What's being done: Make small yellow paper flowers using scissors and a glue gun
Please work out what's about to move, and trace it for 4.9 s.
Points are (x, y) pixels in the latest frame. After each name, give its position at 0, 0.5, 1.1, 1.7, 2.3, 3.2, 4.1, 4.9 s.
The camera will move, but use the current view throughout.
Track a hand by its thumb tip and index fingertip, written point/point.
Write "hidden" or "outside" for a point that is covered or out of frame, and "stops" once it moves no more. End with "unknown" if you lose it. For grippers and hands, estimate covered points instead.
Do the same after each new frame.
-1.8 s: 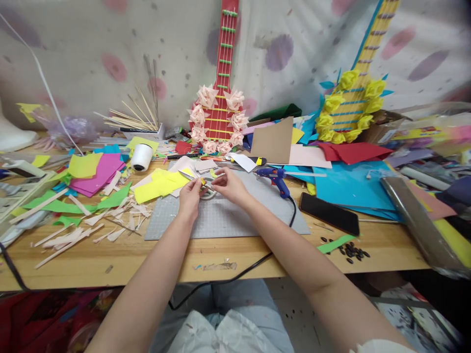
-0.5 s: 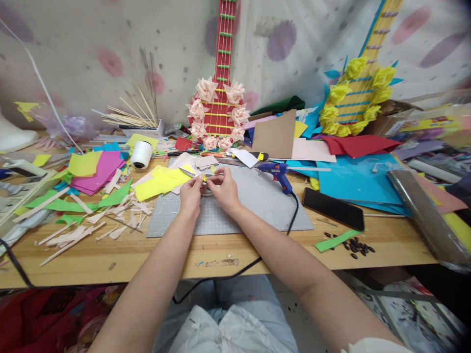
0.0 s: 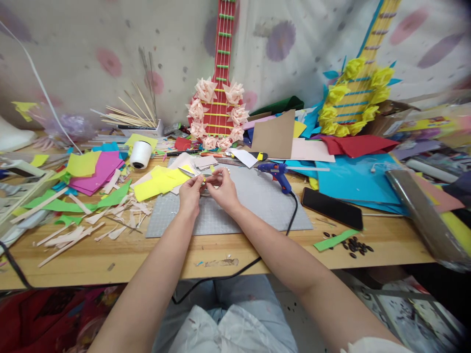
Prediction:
left hand: (205, 174)/(203, 177) (206, 174)/(205, 176) (205, 175)/(202, 177) (209, 177)/(204, 179) (209, 177)/(198, 175) (207, 176)/(195, 178) (195, 170)/(195, 176) (211, 181)/(199, 178)
right hand: (207, 184)/(214, 175) (206, 182)/(212, 176) (208, 181)/(207, 182) (207, 182)/(204, 184) (208, 181)/(210, 181) unknown

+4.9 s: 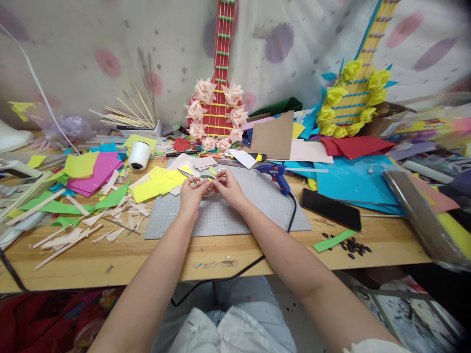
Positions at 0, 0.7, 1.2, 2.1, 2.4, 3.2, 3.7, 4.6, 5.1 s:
small yellow paper roll: (210, 180) (209, 181) (211, 180) (209, 182) (210, 181) (212, 181) (212, 182) (226, 176) (218, 180)
left hand: (211, 182)/(198, 179) (209, 182)/(195, 180) (209, 181)/(194, 180) (208, 181)/(193, 180) (206, 180)/(192, 181) (196, 181)/(189, 179) (212, 177)/(209, 181) (212, 179)/(209, 181) (218, 180)/(216, 179)
right hand: (211, 181)/(217, 178) (210, 182)/(216, 178) (213, 181)/(219, 178) (210, 183)/(217, 181) (213, 181)/(218, 180) (214, 182)/(218, 180) (214, 179)/(217, 179) (227, 166)/(229, 173) (217, 182)/(219, 175)

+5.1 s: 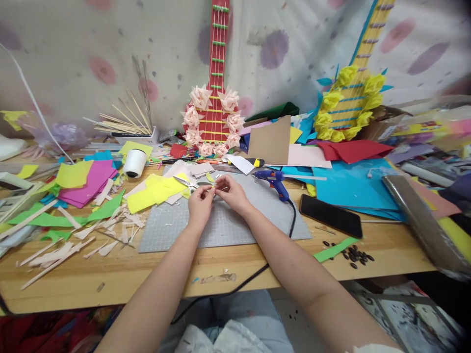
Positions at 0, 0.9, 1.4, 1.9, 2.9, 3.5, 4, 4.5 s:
small yellow paper strip: hidden hidden hidden hidden (173, 181) (220, 183) (222, 191) (226, 189)
left hand: (215, 188)/(213, 187) (206, 193)/(211, 186) (193, 191)/(193, 183) (175, 176)/(169, 171) (171, 180)/(169, 180) (219, 184)/(214, 183) (222, 185)/(219, 178) (226, 184)/(219, 178)
right hand: (214, 191)/(216, 183) (237, 186)/(230, 180) (235, 187)/(228, 182) (232, 183)/(229, 180) (227, 177)/(227, 186) (220, 185)/(222, 181) (222, 191)/(223, 188) (226, 187)/(230, 187)

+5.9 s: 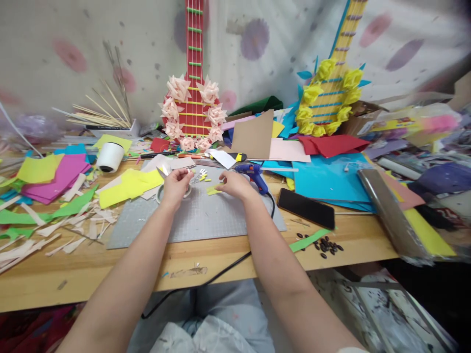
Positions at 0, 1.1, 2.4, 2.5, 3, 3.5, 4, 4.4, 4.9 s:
blue glue gun: (251, 172) (249, 165) (227, 179) (227, 179) (226, 179) (226, 178) (226, 177) (227, 177) (249, 169)
short white stick: (190, 172) (194, 176) (196, 183) (196, 183) (197, 183) (197, 183) (198, 184) (199, 185) (189, 177)
left hand: (195, 171)/(191, 172) (193, 180)/(195, 177) (201, 191)/(199, 183) (201, 191)/(199, 183) (201, 190)/(199, 182) (201, 191)/(199, 183) (202, 193)/(201, 185) (203, 195)/(203, 186) (196, 185)/(195, 177)
right hand: (217, 189)/(219, 182) (242, 172)/(239, 173) (221, 187)/(230, 193) (221, 187)/(229, 193) (220, 189)/(227, 192) (220, 187)/(225, 190) (221, 185)/(225, 188) (222, 185)/(226, 189) (243, 174)/(251, 174)

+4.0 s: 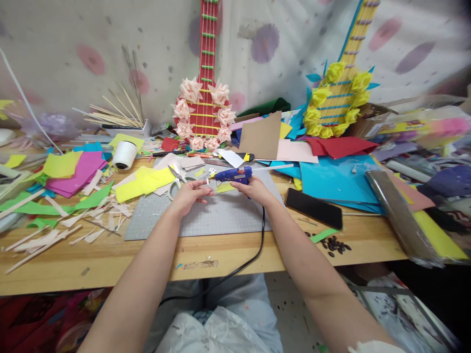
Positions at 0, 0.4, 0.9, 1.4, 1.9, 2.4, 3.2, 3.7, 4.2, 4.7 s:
blue glue gun: (235, 175) (237, 175) (257, 168) stops
small yellow paper strip: (224, 187) (224, 187) (224, 187) (224, 187) (225, 182) (220, 178) stops
short white stick: (208, 181) (209, 182) (200, 174) (198, 172) (207, 176) (210, 177) (211, 177) (212, 178) stops
left hand: (212, 190)/(210, 182) (213, 192)/(212, 183) (206, 182)/(205, 175) (205, 179)/(202, 172) (210, 184)/(207, 176) (212, 187)/(210, 178) (213, 189)/(211, 179) stops
right hand: (231, 183)/(234, 186) (231, 183)/(235, 187) (250, 173)/(258, 174) (249, 190)/(256, 190) (225, 179)/(227, 179) (221, 177)/(224, 177) (218, 179)/(222, 183) (223, 179)/(224, 176) (220, 180)/(220, 177) (219, 181)/(220, 176)

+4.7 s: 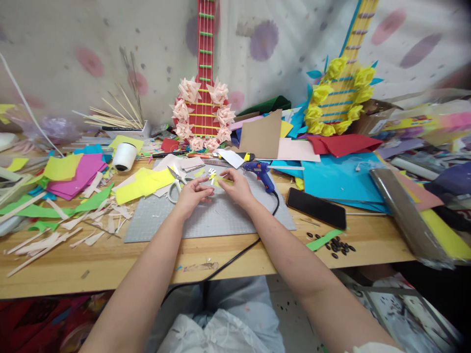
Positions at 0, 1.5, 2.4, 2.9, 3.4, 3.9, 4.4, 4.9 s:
small yellow paper strip: (219, 181) (223, 189) (222, 190) (222, 191) (219, 188) (214, 183) (205, 175) (210, 175)
left hand: (215, 191)/(210, 179) (218, 194)/(213, 181) (217, 192)/(212, 180) (213, 187)/(211, 182) (216, 189)/(212, 183) (213, 185)/(200, 182) (205, 180)/(192, 180) (208, 181)/(197, 180)
right hand: (219, 181)/(220, 177) (215, 183)/(220, 180) (215, 183)/(219, 179) (214, 184)/(217, 179) (213, 186)/(215, 179) (214, 184)/(217, 172) (214, 180)/(219, 171) (207, 185)/(216, 174)

